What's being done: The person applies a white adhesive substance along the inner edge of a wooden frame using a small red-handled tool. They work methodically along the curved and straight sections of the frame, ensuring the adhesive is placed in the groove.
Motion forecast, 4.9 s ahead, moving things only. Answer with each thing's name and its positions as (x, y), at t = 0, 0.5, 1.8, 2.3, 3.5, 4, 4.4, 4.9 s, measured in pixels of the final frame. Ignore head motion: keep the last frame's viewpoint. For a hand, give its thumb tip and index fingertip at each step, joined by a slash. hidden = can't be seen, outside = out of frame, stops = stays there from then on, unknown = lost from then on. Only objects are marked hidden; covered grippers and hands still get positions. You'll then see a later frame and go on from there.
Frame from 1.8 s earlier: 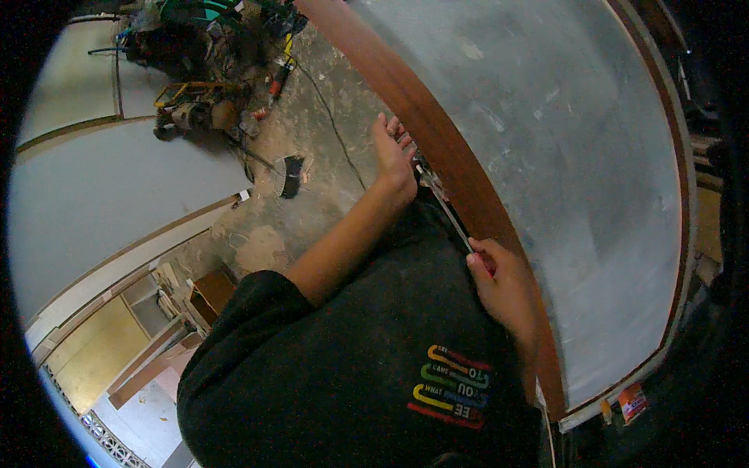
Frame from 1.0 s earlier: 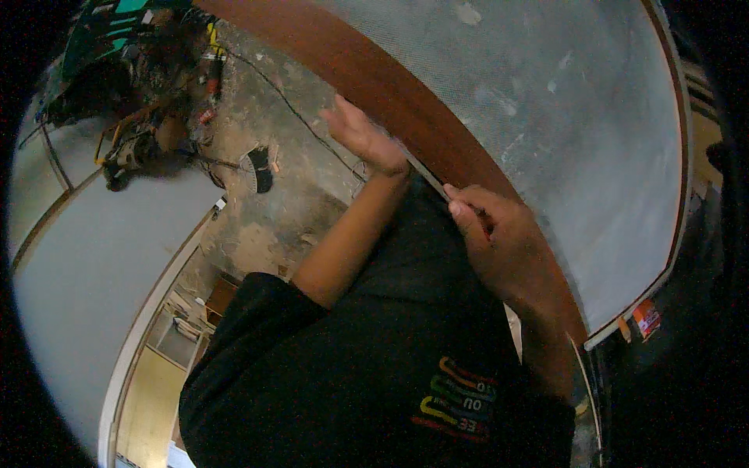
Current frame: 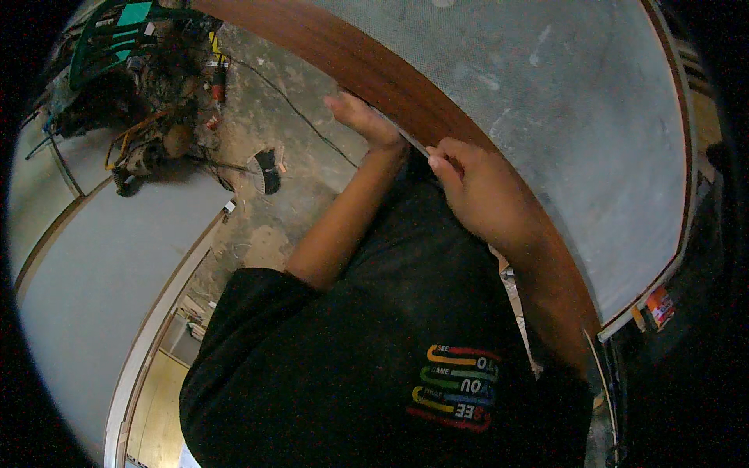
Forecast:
red-handled tool with metal shaft: (423, 150) (427, 155) (439, 167) (441, 173) (489, 215) (498, 222) (493, 229) (493, 237)
left hand: (323, 100)/(350, 55) (331, 104)/(364, 60) (346, 112)/(382, 70) (359, 114)/(387, 74) (400, 117)/(419, 128) (428, 130)/(414, 125) (427, 127)/(415, 121) (385, 121)/(387, 118)
right hand: (439, 158)/(443, 162) (438, 164)/(442, 167) (451, 177)/(453, 180) (451, 179)/(451, 177) (499, 240)/(497, 219) (505, 247)/(504, 228) (497, 252)/(499, 232) (496, 261)/(501, 239)

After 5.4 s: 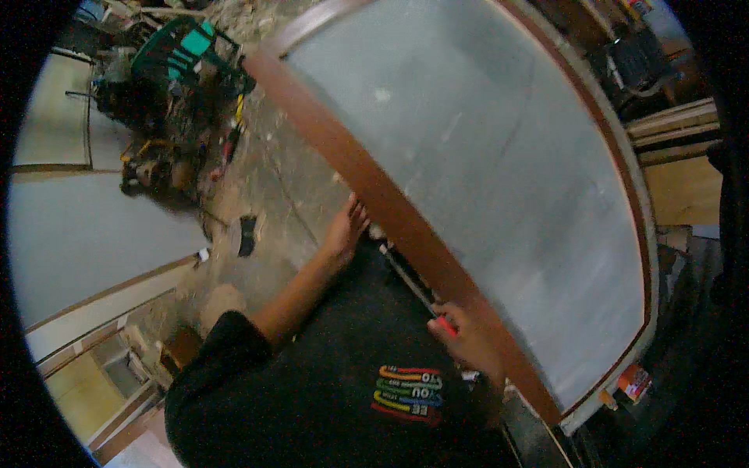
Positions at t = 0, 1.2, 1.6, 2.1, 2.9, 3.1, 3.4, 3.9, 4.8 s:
red-handled tool with metal shaft: (426, 303) (431, 303) (430, 297) (427, 294) (429, 283) (426, 280) (418, 270) (387, 247) (380, 231)
left hand: (349, 194)/(361, 194) (367, 217)/(367, 215) (368, 213)/(372, 214) (354, 222)/(360, 221) (333, 162)/(348, 155) (322, 165)/(337, 165) (314, 177)/(335, 185) (323, 186)/(342, 191) (320, 183)/(357, 174)
right hand: (428, 324)/(436, 310) (441, 338)/(447, 323) (441, 330)/(446, 315) (435, 324)/(443, 311) (438, 318)/(446, 301) (438, 315)/(444, 300) (433, 301)/(435, 290) (404, 264)/(402, 258) (387, 239)/(389, 238)

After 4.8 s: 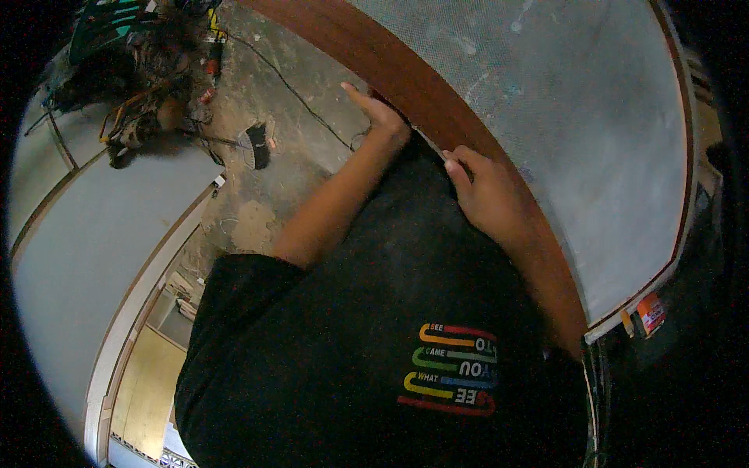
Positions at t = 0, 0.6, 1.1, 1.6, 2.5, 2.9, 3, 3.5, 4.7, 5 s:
red-handled tool with metal shaft: (437, 150) (465, 181) (443, 164) (454, 199) (448, 167) (467, 185) (460, 177) (472, 187) (497, 220) (488, 205)
left hand: (336, 85)/(384, 63) (337, 99)/(380, 72) (343, 93)/(387, 64) (350, 98)/(386, 95) (355, 99)/(400, 82) (372, 113)/(404, 92) (374, 107)/(405, 94) (376, 121)/(425, 100) (417, 165)/(440, 128) (423, 167)/(432, 126)
right hand: (448, 163)/(448, 157) (482, 197)/(477, 188) (455, 178)/(456, 175) (468, 215)/(464, 203) (456, 176)/(458, 176) (478, 193)/(476, 191) (471, 186)/(472, 185) (485, 198)/(487, 198) (508, 241)/(506, 215) (500, 234)/(495, 202)

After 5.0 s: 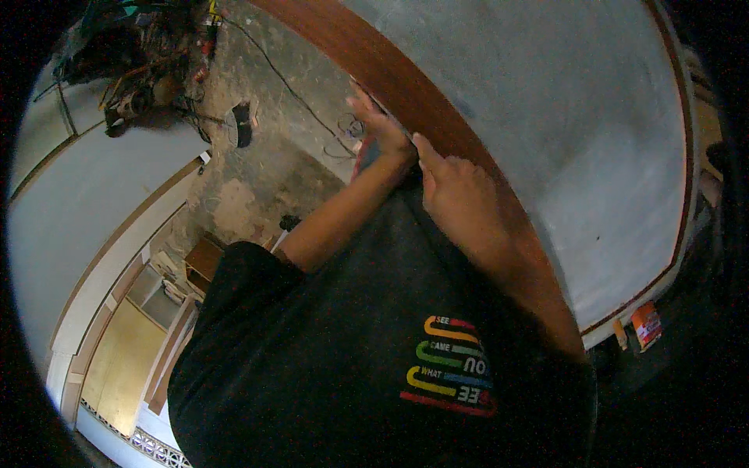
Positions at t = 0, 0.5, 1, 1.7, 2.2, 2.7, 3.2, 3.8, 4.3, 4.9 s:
red-handled tool with metal shaft: (408, 136) (415, 144) (430, 157) (449, 176) (440, 167) (446, 173) (451, 177) (471, 194) (488, 226) (507, 264)
left hand: (341, 101)/(364, 70) (344, 107)/(369, 70) (364, 107)/(389, 82) (378, 124)/(401, 97) (392, 133)/(411, 101) (392, 133)/(416, 108) (401, 141)/(424, 117) (425, 158)/(450, 135) (437, 173)/(448, 140) (433, 186)/(436, 160)
right hand: (426, 172)/(419, 134) (431, 184)/(415, 147) (440, 186)/(423, 145) (457, 203)/(444, 164) (466, 208)/(453, 174) (467, 208)/(458, 178) (469, 210)/(456, 178) (487, 226)/(478, 197) (486, 256)/(480, 238) (520, 293)/(516, 270)

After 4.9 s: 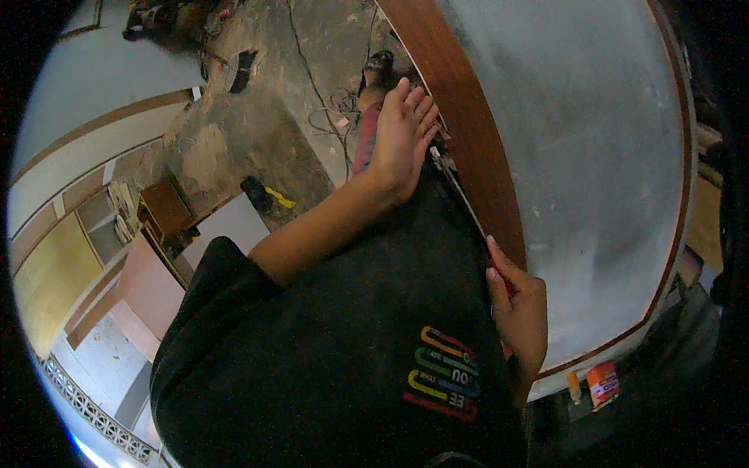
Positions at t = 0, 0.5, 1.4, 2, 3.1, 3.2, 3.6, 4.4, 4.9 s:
red-handled tool with metal shaft: (477, 223) (488, 225) (482, 217) (463, 173) (469, 196) (467, 185) (472, 196) (477, 217) (482, 227)
left hand: (405, 81)/(416, 87) (405, 106)/(428, 107) (411, 112)/(417, 113) (398, 87)/(445, 69) (390, 109)/(428, 97) (392, 107)/(427, 96) (406, 119)/(434, 106) (419, 143)/(443, 125) (429, 159)/(455, 137)
right hand: (488, 267)/(488, 234) (514, 270)/(506, 236) (504, 271)/(502, 231) (476, 225)/(471, 182) (468, 220)/(462, 187) (464, 215)/(460, 174) (472, 220)/(469, 187) (476, 237)/(476, 206) (480, 254)/(481, 220)

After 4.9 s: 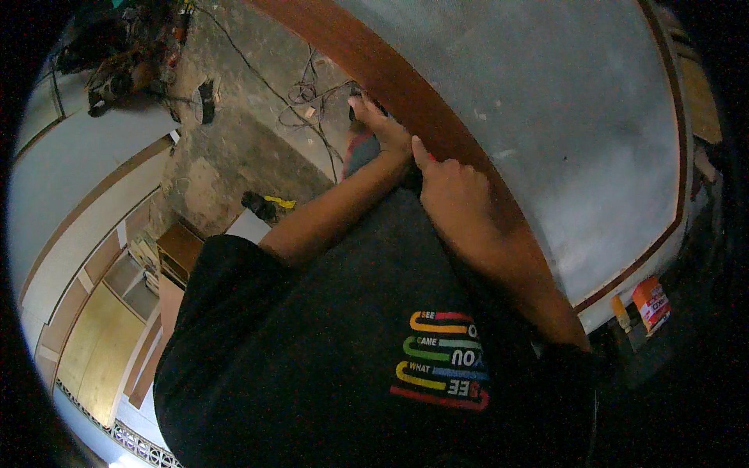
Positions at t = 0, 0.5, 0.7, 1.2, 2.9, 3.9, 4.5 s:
red-handled tool with metal shaft: (423, 149) (445, 177) hidden hidden (465, 256) (462, 253) (414, 159)
left hand: (347, 105)/(377, 77) (365, 116)/(389, 92) (375, 105)/(400, 83) (394, 118)/(424, 96) (425, 124)/(416, 116) (378, 134)/(402, 130) (349, 104)/(383, 71)
right hand: (430, 177)/(420, 142) (450, 198)/(439, 166) (448, 187)/(435, 155) (458, 199)/(447, 172) (474, 283)/(474, 263) (479, 287)/(473, 260) (441, 194)/(426, 168)

